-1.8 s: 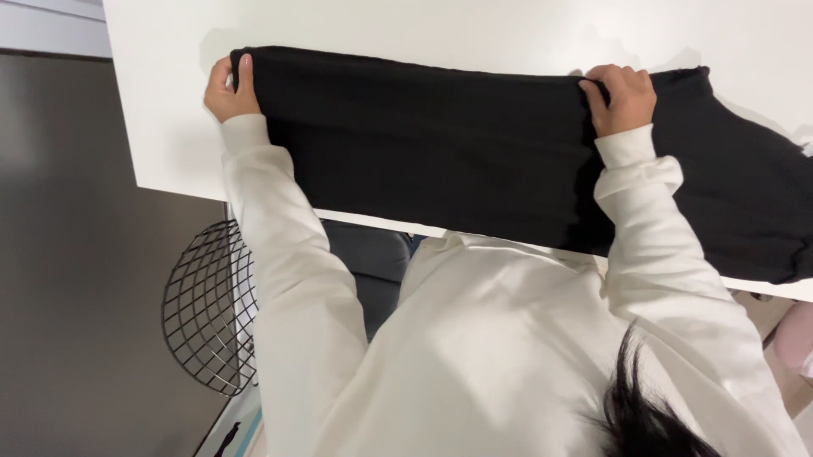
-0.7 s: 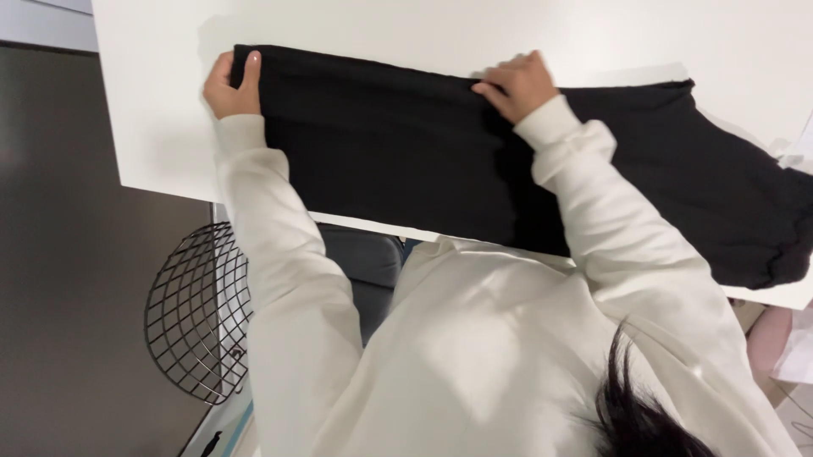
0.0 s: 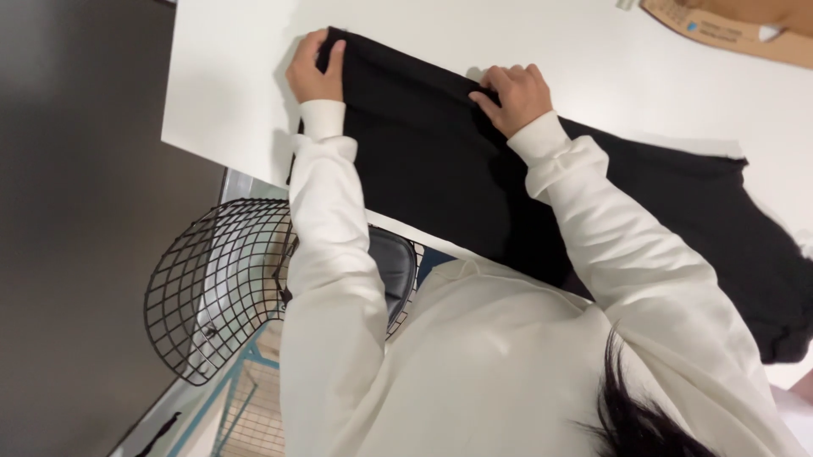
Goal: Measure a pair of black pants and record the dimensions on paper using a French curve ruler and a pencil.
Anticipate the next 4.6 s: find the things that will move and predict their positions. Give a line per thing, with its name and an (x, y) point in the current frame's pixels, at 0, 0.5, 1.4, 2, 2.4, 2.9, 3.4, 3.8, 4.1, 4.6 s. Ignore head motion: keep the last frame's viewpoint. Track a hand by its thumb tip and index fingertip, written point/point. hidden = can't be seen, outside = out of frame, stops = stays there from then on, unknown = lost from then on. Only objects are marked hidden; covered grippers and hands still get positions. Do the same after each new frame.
black pants: (572, 203) (563, 199) (541, 178) (539, 177) (538, 178) (542, 189) (584, 199) (596, 198) (563, 185) (567, 176)
left hand: (337, 40)/(325, 34) (337, 54)/(326, 39) (357, 114)/(329, 102) (314, 146)/(306, 143) (308, 131)/(304, 129) (299, 130)/(298, 134) (308, 113)/(303, 118) (419, 71)/(435, 54) (499, 96)/(506, 82) (519, 91)/(521, 76)
right hand: (474, 94)/(489, 89) (397, 70)/(405, 57) (351, 34)/(371, 25) (350, 19)/(357, 8) unknown

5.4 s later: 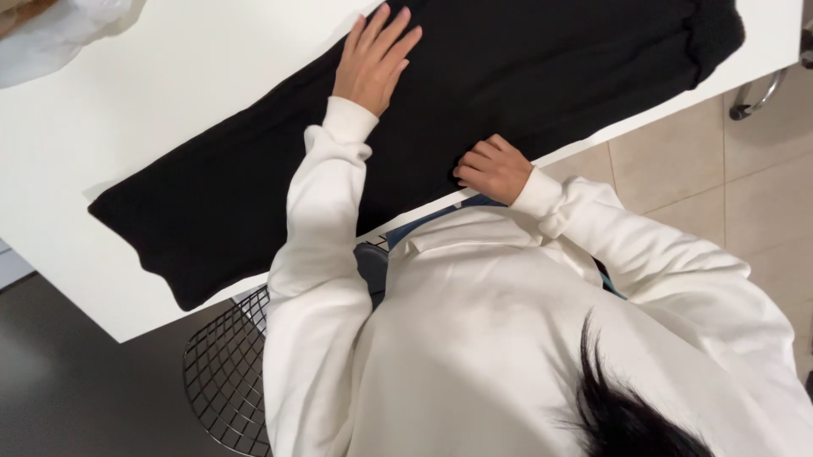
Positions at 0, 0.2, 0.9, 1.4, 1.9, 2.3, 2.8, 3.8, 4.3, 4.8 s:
black pants: (438, 102) (442, 96) (443, 100) (433, 103) (421, 100) (403, 105) (408, 100) (393, 110) (401, 125) (391, 128)
left hand: (403, 59)/(414, 28) (406, 50)/(416, 8) (403, 46)/(413, 11) (440, 36)/outside (504, 53)/(532, 4) (563, 65)/(600, 17) (556, 76)/(593, 20) (511, 197)/(524, 185) (490, 147)/(487, 140) (480, 146)/(481, 138)
right hand: (463, 184)/(459, 174) (482, 162)/(484, 156) (497, 172)/(491, 166) (536, 161)/(531, 154) (573, 153)/(561, 142) (588, 134)/(578, 125) (603, 140)/(594, 134) (574, 14)/outside (540, 140)/(534, 120) (501, 155)/(497, 153)

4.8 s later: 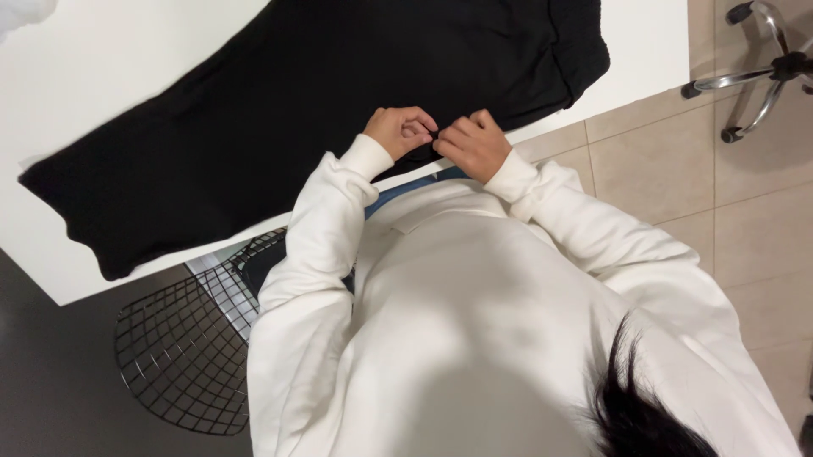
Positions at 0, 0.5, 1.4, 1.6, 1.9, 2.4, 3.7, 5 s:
black pants: (333, 108) (350, 109) (345, 94) (344, 96) (345, 96) (347, 100) (358, 90) (356, 95)
left hand: (429, 137)/(432, 128) (398, 48)/(413, 21) (406, 44)/(430, 13) (406, 46)/(430, 14) outside outside (410, 160)/(410, 155) outside
right hand: (446, 148)/(442, 146) (437, 159)/(427, 150) (453, 179)/(445, 167) (434, 175)/(422, 165) (437, 178)/(428, 164) (456, 195)/(452, 186) (437, 172)/(434, 165) (434, 186)/(428, 179)

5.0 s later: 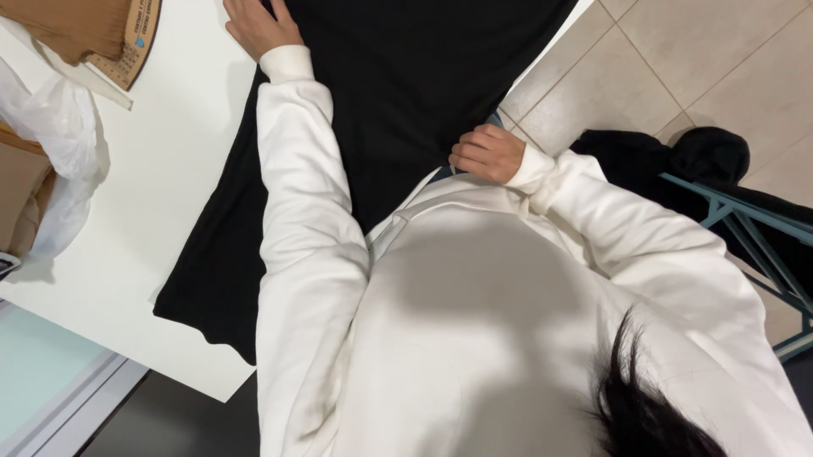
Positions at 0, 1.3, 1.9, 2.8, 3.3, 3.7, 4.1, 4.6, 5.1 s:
black pants: (349, 124) (364, 147) (419, 224) (403, 184) (374, 133) (373, 110) (398, 106) outside outside
left hand: outside (449, 174)/(450, 167) (469, 169)/(466, 160) (420, 210)/(424, 204) (360, 6)/outside outside outside outside outside
right hand: (465, 158)/(455, 156) (478, 153)/(465, 151) (493, 145)/(483, 144) (497, 140)/(485, 146) (482, 134)/(472, 136) (493, 138)/(479, 137) (487, 158)/(498, 143) (613, 136)/(634, 141) (653, 222)/(649, 237)

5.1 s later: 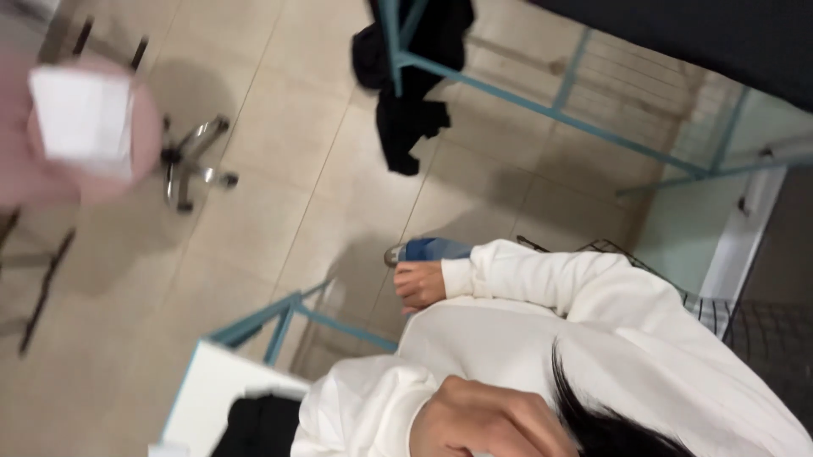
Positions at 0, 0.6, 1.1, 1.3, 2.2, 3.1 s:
left hand: outside outside (487, 456)/outside outside outside/(517, 449) (391, 328)/(401, 316)
right hand: (402, 310)/(418, 297) (391, 303)/(409, 293) (380, 301)/(397, 291) (382, 301)/(401, 290) (389, 302)/(403, 290) (400, 304)/(405, 300)

